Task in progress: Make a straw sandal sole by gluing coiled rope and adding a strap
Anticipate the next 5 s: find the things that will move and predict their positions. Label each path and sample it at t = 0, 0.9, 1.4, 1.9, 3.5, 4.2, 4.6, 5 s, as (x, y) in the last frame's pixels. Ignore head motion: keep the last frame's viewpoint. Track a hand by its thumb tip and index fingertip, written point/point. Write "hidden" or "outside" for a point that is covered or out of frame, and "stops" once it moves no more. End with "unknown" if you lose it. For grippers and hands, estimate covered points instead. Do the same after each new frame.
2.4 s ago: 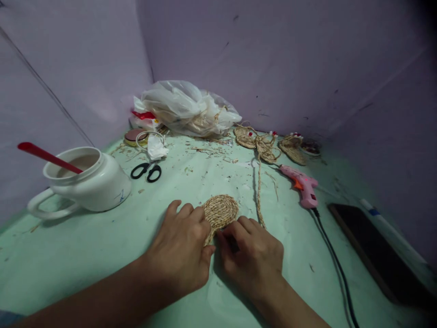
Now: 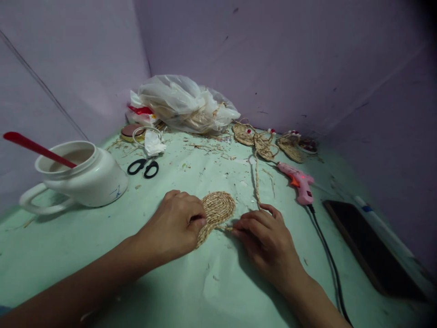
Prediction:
coiled straw sandal sole: (212, 212) (209, 211) (216, 211) (216, 210) (202, 216) (205, 211) stops
braided straw rope: (257, 185) (257, 185) (260, 186) (262, 186) (253, 186) (252, 192) (255, 196) (254, 191)
left hand: (201, 219)/(203, 229) (211, 223)/(212, 195) (207, 226)/(210, 223) (206, 225)/(207, 227) (191, 205)/(200, 202) (203, 220)/(199, 220) (200, 222)/(195, 224) (204, 225)/(198, 220)
right hand: (239, 228)/(234, 230) (232, 221)/(233, 225) (233, 225)/(234, 231) (235, 224)/(237, 230) (215, 226)/(206, 224) (215, 229)/(211, 239) (214, 230)/(212, 238) (218, 225)/(208, 212)

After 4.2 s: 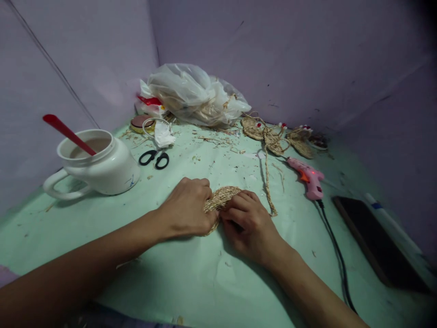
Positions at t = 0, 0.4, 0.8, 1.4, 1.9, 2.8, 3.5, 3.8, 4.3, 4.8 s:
braided straw rope: (267, 184) (270, 189) (270, 184) (267, 184) (275, 185) (273, 190) (283, 186) stops
left hand: (215, 211)/(210, 210) (212, 212)/(207, 214) (215, 215)/(209, 210) (220, 219)/(216, 202) (214, 214)/(212, 209) (214, 212)/(216, 210) (223, 216)/(218, 210) (208, 172)/(207, 172) (208, 184)/(200, 184) (210, 183)/(203, 188)
right hand: (227, 219)/(223, 228) (226, 220)/(224, 227) (230, 216)/(220, 203) (230, 216)/(213, 192) (227, 219)/(220, 195) (227, 217)/(224, 206) (230, 214)/(226, 200) (280, 193)/(285, 184) (293, 190)/(292, 194) (292, 188)/(292, 196)

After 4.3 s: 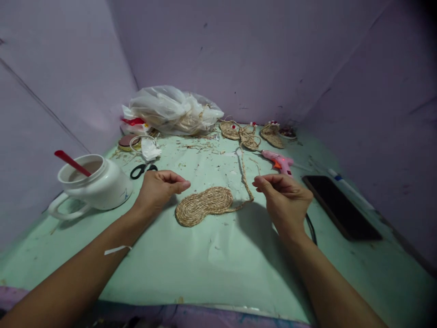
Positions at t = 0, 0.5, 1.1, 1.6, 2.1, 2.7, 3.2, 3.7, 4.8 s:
coiled straw sandal sole: (203, 205) (203, 205) (202, 223) (203, 223) (193, 214) (197, 213) (209, 229) (210, 234) (224, 229)
braided straw rope: (244, 177) (244, 177) (244, 177) (244, 177) (244, 177) (243, 167) (241, 163) (243, 166) (230, 146)
left hand: (191, 184)/(185, 186) (194, 184)/(189, 189) (207, 204)/(204, 201) (211, 206)/(207, 197) (203, 198)/(202, 190) (208, 195)/(206, 189) (223, 213)/(226, 206) (222, 216)/(229, 210) (226, 67)/(232, 60)
right hand: (257, 177)/(258, 180) (257, 175)/(260, 181) (225, 204)/(222, 182) (226, 196)/(227, 175) (230, 207)/(226, 187) (233, 196)/(235, 202) (235, 186)/(234, 180) (231, 191)/(234, 191) (235, 206)/(231, 192)

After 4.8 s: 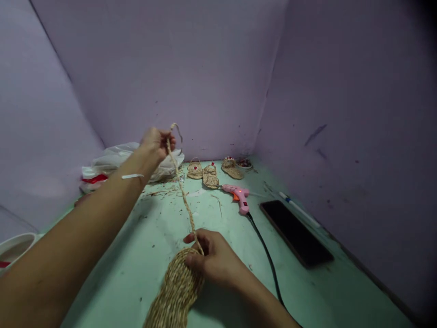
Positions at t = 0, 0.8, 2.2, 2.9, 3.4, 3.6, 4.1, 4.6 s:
coiled straw sandal sole: (175, 296) (175, 305) (182, 265) (170, 237) (167, 248) (162, 261) (153, 263) (153, 265)
braided straw rope: (183, 193) (180, 218) (158, 199) stops
left hand: (169, 134)/(171, 130) (165, 208)/(172, 202) (178, 236)/(177, 231) (157, 231)/(163, 225) (153, 227)/(148, 215) (169, 260)/(170, 249) (164, 254)/(165, 246) (164, 253)/(165, 246)
right hand: (187, 262)/(184, 244) (184, 267)/(184, 242) (189, 245)/(197, 224) (191, 231)/(194, 229) (187, 239)/(189, 238) (175, 249)/(177, 252) (235, 201)/(243, 206) (232, 191)/(234, 194)

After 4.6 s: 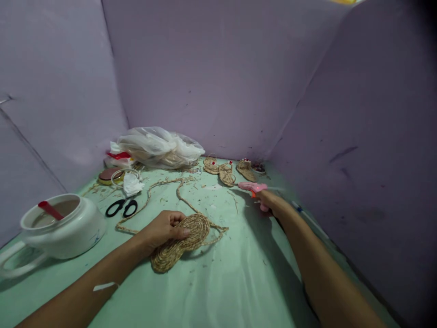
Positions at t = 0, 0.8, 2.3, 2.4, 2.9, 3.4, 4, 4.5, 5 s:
pink hot glue gun: (255, 190) (251, 222) (248, 223) (249, 221) (248, 218) (247, 216) (247, 216) (246, 217) (241, 210)
left hand: (193, 234)/(189, 228) (191, 232)/(189, 226) (192, 232)/(190, 227) (191, 232)/(191, 227) (191, 233)/(192, 227) (191, 236)/(193, 229) stops
right hand: (249, 191)/(250, 194) (253, 237)/(248, 235) (249, 236)/(248, 236) (250, 235)/(249, 235) (250, 232)/(251, 234) (250, 229)/(253, 234) (248, 229)/(256, 236) (247, 230)/(254, 237) (244, 221)/(247, 227)

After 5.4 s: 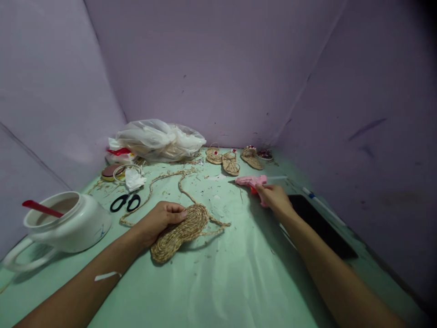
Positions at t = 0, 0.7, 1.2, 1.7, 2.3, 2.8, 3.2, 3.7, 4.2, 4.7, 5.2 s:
coiled straw sandal sole: (180, 232) (181, 238) (188, 235) stops
braided straw rope: (182, 175) (182, 177) (190, 180) (192, 183) (193, 183) (193, 183) (193, 180) (187, 174) (184, 172) stops
left hand: (193, 216)/(191, 219) (188, 224)/(191, 222) (192, 226)/(196, 221) (194, 254)/(195, 253) (200, 249)/(195, 256) (199, 248)/(195, 253) (198, 246)/(198, 248) (198, 247)/(195, 251) stops
right hand: (253, 184)/(257, 193) (221, 245)/(218, 243) (225, 251)/(222, 243) (215, 253)/(214, 254) (215, 245)/(224, 255) (220, 235)/(220, 238) (220, 229)/(219, 232) (217, 222)/(214, 225) (215, 220)/(211, 224) (208, 216)/(211, 216) (206, 216)/(209, 215)

